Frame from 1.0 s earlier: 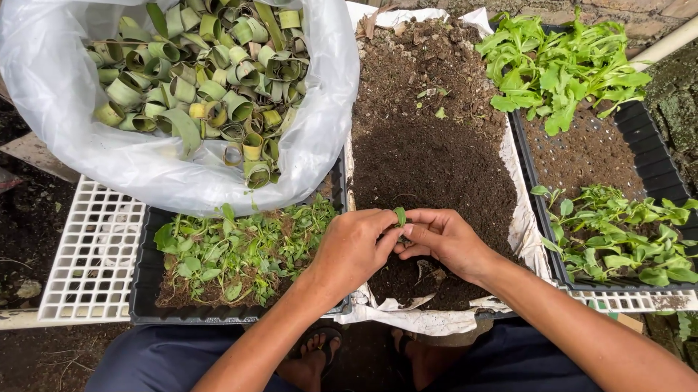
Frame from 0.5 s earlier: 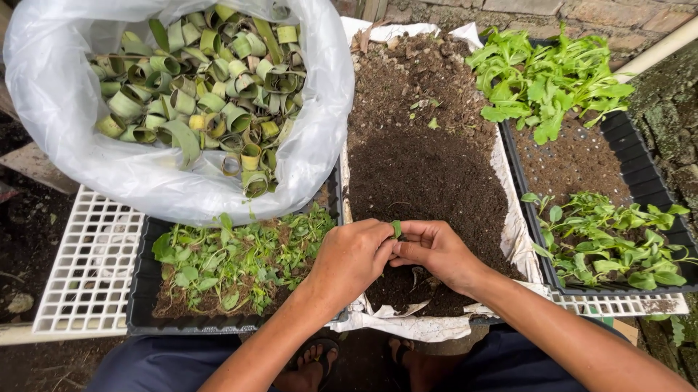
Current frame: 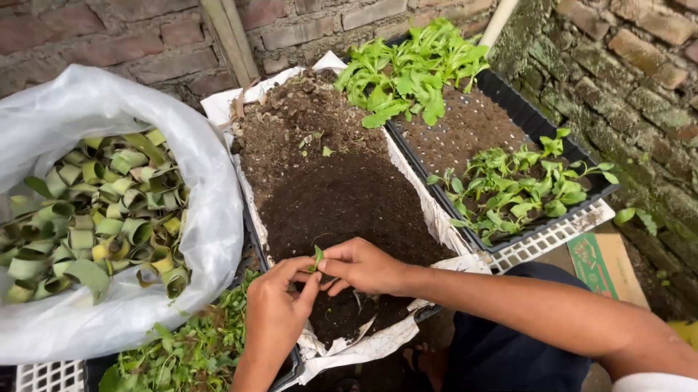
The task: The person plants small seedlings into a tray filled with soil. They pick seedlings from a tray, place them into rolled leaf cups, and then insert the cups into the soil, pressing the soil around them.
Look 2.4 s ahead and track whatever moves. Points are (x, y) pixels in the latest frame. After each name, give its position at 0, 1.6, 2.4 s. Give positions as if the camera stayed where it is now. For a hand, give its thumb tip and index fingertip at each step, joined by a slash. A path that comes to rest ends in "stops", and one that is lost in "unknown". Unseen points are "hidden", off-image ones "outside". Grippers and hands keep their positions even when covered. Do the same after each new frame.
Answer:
small seedling in a rolled leaf cup: (315, 265) (518, 146) hidden
left hand: (313, 277)/(317, 264) (506, 147)/(525, 139) (348, 296)/(356, 256)
right hand: (314, 267)/(307, 278) (410, 271)/(392, 270) (380, 266)/(374, 257)

